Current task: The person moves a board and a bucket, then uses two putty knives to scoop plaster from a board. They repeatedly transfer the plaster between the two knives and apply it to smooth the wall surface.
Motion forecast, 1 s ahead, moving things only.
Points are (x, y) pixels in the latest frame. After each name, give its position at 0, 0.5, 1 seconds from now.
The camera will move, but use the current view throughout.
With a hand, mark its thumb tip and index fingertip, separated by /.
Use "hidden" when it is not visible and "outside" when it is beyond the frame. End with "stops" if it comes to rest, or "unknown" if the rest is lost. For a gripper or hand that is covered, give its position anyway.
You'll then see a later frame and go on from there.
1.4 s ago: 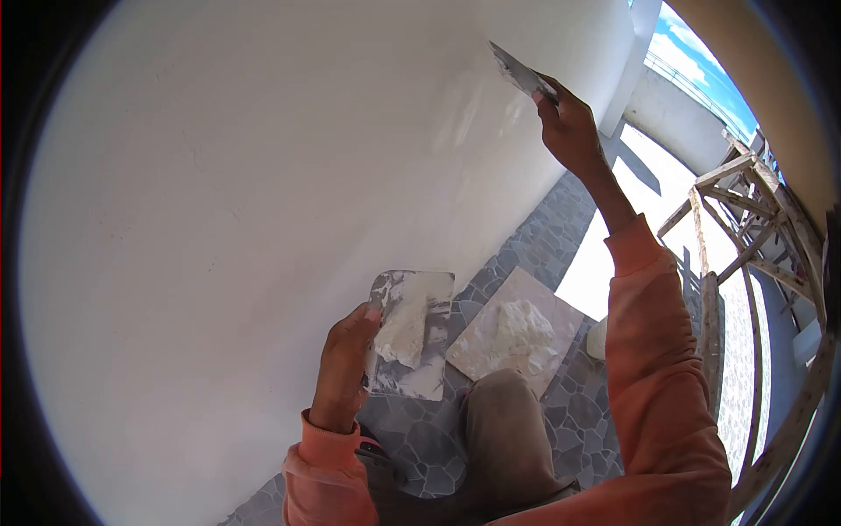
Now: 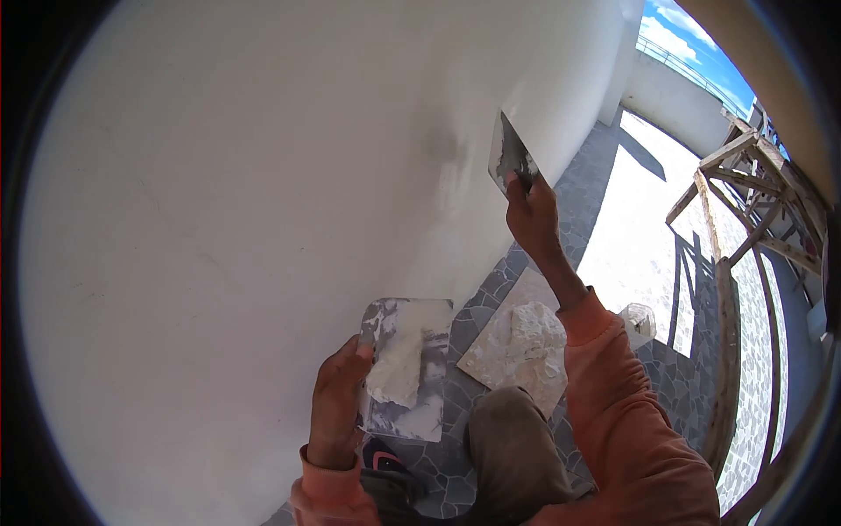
smaller steel putty knife: (511, 155) (463, 116) (457, 262)
right hand: (514, 179)/(510, 165) (480, 154)/(468, 108) (470, 283)/(460, 262)

